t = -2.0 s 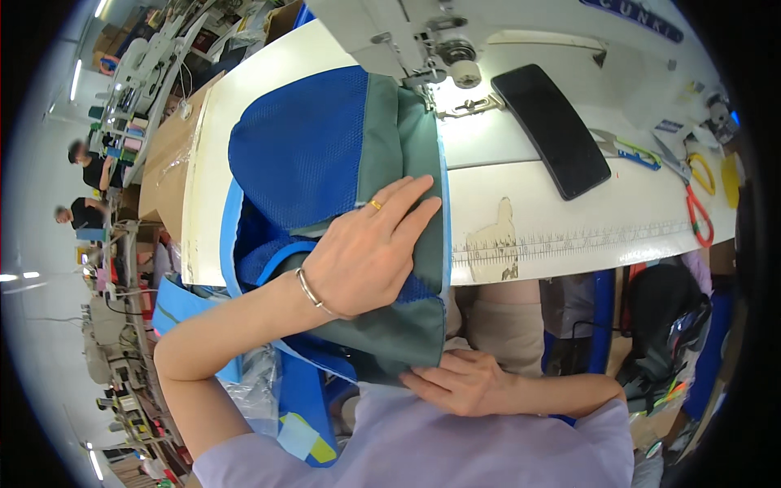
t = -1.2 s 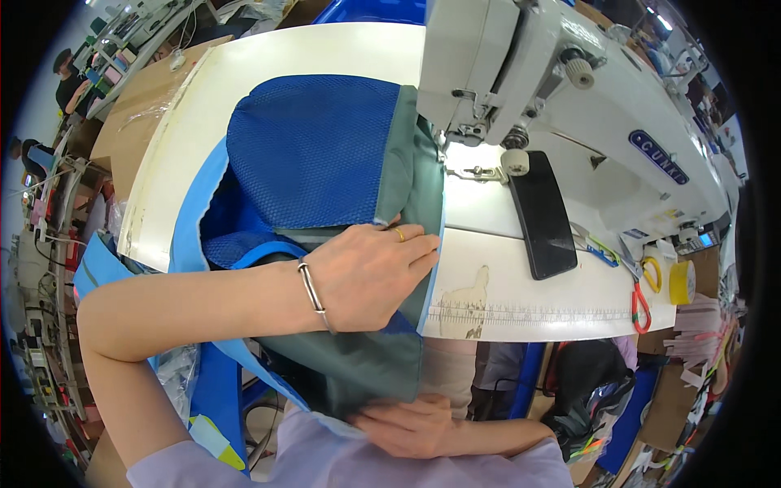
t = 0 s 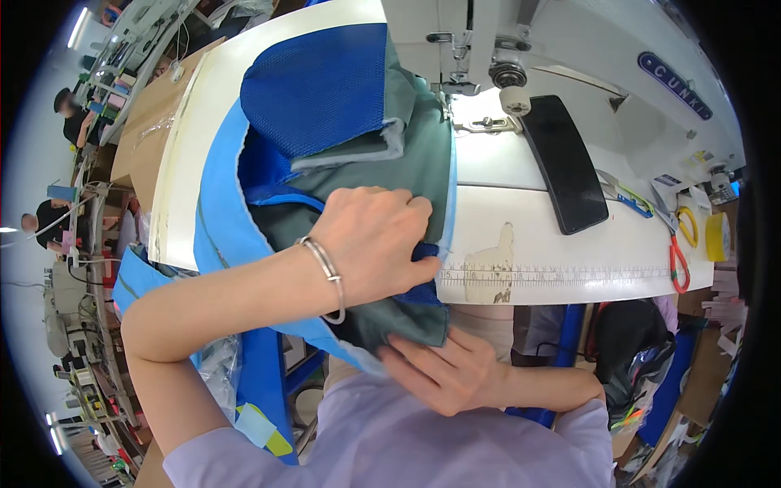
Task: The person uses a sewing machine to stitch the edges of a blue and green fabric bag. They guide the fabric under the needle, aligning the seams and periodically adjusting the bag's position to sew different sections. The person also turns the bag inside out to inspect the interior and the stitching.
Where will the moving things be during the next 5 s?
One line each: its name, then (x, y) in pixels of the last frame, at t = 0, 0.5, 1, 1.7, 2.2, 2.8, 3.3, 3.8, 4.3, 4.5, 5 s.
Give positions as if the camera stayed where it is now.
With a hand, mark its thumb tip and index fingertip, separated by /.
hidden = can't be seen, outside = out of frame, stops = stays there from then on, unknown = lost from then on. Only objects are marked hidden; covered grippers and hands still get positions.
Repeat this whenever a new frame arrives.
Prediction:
blue and green fabric bag: (327, 185) (331, 183) (333, 183) (324, 173) (317, 135) (304, 147) (283, 175) (334, 173) (333, 136) (360, 179) (322, 174)
left hand: (428, 260)/(398, 234) (404, 249)/(401, 238) (430, 254)/(425, 243) (423, 243)/(447, 217) (433, 158)/(440, 148) (295, 248)/(290, 197) (319, 238)/(338, 224) (190, 180)/(206, 143) (385, 226)/(403, 201) (380, 185)/(416, 95) (348, 282)/(335, 264)
right hand: (407, 368)/(392, 349) (441, 296)/(439, 277) (443, 315)/(447, 300) (459, 307)/(451, 278) (471, 219)/(463, 196) (378, 230)/(360, 179) (380, 345)/(369, 338) (398, 339)/(391, 321) (391, 352)/(384, 332) (388, 355)/(384, 335) (397, 366)/(391, 346)

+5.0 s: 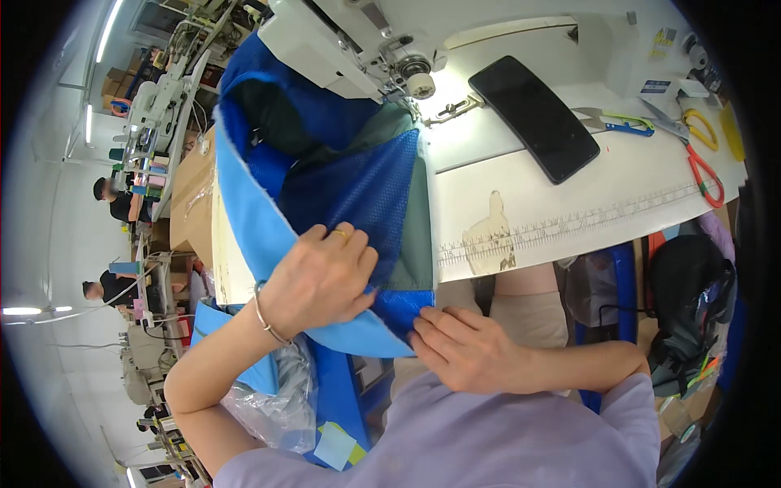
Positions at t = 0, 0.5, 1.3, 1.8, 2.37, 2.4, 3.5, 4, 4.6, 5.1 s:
blue and green fabric bag: (327, 201) (346, 221) (331, 206) (329, 197) (311, 195) (312, 196) (324, 201) (327, 187) (326, 182) (331, 195)
left hand: (372, 284)/(355, 270) (414, 153)/(417, 152) (397, 277)/(404, 278) (402, 251)/(426, 243) (392, 180)/(425, 163) (394, 179)/(427, 163) (421, 201)/(418, 160) (423, 202)/(421, 156) (419, 189)/(418, 143) (388, 291)/(408, 235)
right hand: (432, 352)/(421, 333) (423, 377)/(416, 346) (437, 373)/(425, 347) (452, 300)/(439, 274) (448, 309)/(438, 290) (449, 309)/(439, 290) (458, 305)/(449, 289) (460, 301)/(449, 286) (456, 289)/(446, 270) (451, 280)/(441, 255)

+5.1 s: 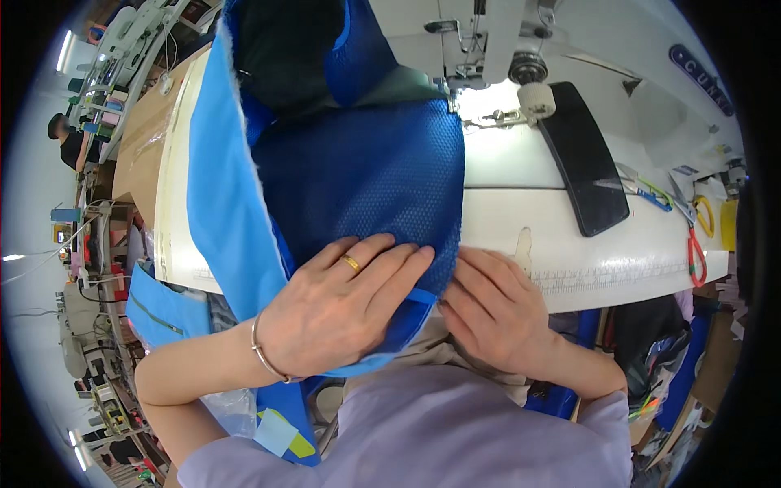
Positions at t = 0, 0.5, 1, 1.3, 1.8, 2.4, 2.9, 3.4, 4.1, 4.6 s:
blue and green fabric bag: (323, 177) (320, 170) (332, 177) (330, 171) (332, 152) (316, 117) (298, 119) (290, 122) (311, 126) (311, 134)
left hand: (377, 309)/(419, 252) (372, 260)/(429, 233) (397, 293)/(427, 257) (408, 291)/(441, 252) (420, 245)/(448, 216) (421, 164)/(448, 138) (412, 156)/(425, 137) (393, 171)/(414, 154) (415, 164)/(440, 144) (409, 174)/(441, 152)
right hand: (449, 305)/(448, 279) (436, 349)/(426, 326) (432, 354)/(428, 331) (443, 356)/(435, 332) (468, 322)/(456, 298) (468, 241)/(464, 223) (461, 253)/(457, 233) stops

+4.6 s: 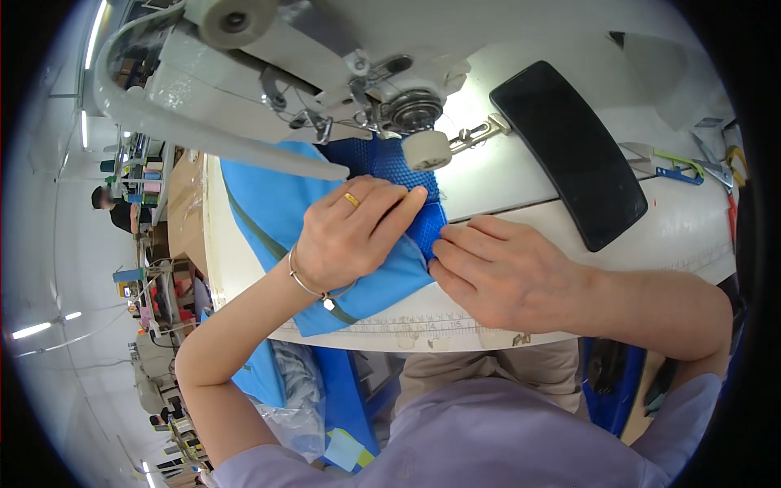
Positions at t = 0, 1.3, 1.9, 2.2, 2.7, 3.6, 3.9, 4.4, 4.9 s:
blue and green fabric bag: (293, 207) (308, 170) (303, 162) (299, 161) (292, 153) (274, 197) (259, 236) (207, 348) (215, 344)
left hand: (396, 216)/(417, 190) (411, 193)/(423, 172) (406, 174)/(420, 151) (401, 169)/(415, 157) (395, 168)/(418, 158) (366, 289)/(370, 251) (334, 329)/(334, 307) (176, 368)/(184, 357) (147, 338)/(147, 322)
right hand: (465, 281)/(450, 263) (467, 254)/(449, 221) (464, 252)/(442, 200) (460, 252)/(437, 193) (456, 249)/(435, 192) (472, 235)/(441, 196) (468, 223)/(446, 193) (320, 303)/(236, 268) (288, 323)/(302, 305)

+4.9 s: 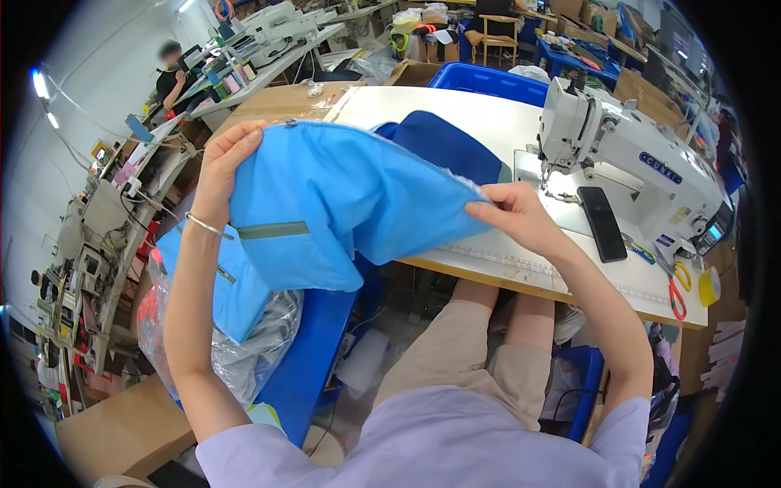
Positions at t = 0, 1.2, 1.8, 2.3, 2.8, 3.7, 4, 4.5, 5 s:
blue and green fabric bag: (354, 195) (362, 193) (375, 205) (358, 217) (388, 214) (418, 234) (462, 213) (460, 246) (476, 259)
left hand: (255, 136)/(269, 128) (281, 109)/(282, 110) (471, 307)/(483, 294) (435, 246)/(448, 210) (453, 233)/(445, 208) (437, 187)/(443, 189) (463, 123)/(471, 101) (470, 159)/(500, 123) (467, 134)/(487, 124)
right hand: (466, 212)/(462, 215) (496, 166)/(493, 167) (515, 194)/(508, 175) (431, 262)/(428, 227) (451, 278)/(450, 249) (463, 261)/(463, 240) (508, 235)/(523, 213) (540, 228)/(533, 234) (522, 235)/(515, 215)

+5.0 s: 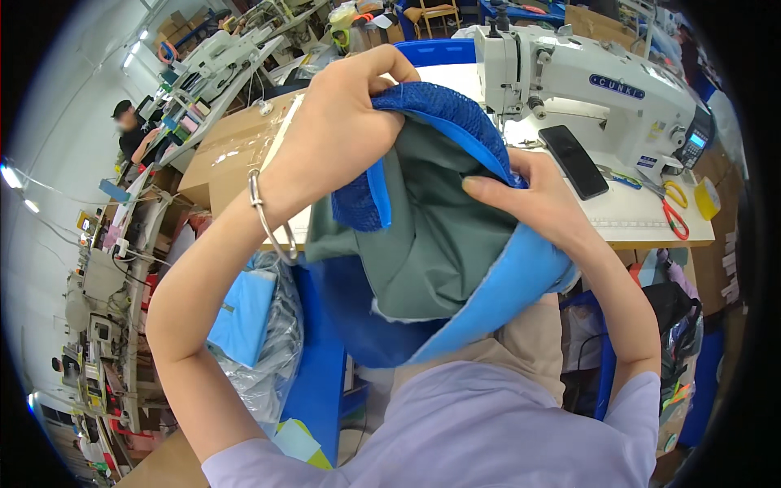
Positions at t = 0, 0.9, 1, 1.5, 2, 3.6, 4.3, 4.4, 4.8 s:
blue and green fabric bag: (433, 232) (456, 243) (460, 243) (466, 244) (462, 244) (492, 290) (468, 277) (446, 284) (408, 155)
left hand: (386, 112)/(403, 94) (427, 157)/(427, 139) (434, 156)/(439, 137) (429, 168)/(455, 151) (419, 173)/(443, 150) (472, 259)/(471, 220) (438, 310)/(454, 282) (316, 257)/(341, 219) (200, 12)/outside
right hand: (477, 195)/(469, 176) (495, 222)/(499, 211) (498, 220)/(503, 207) (501, 214)/(502, 200) (501, 213)/(498, 198) (419, 173)/(397, 157) (413, 66)/(397, 44) (465, 62)/(449, 47) (476, 226)/(477, 180)

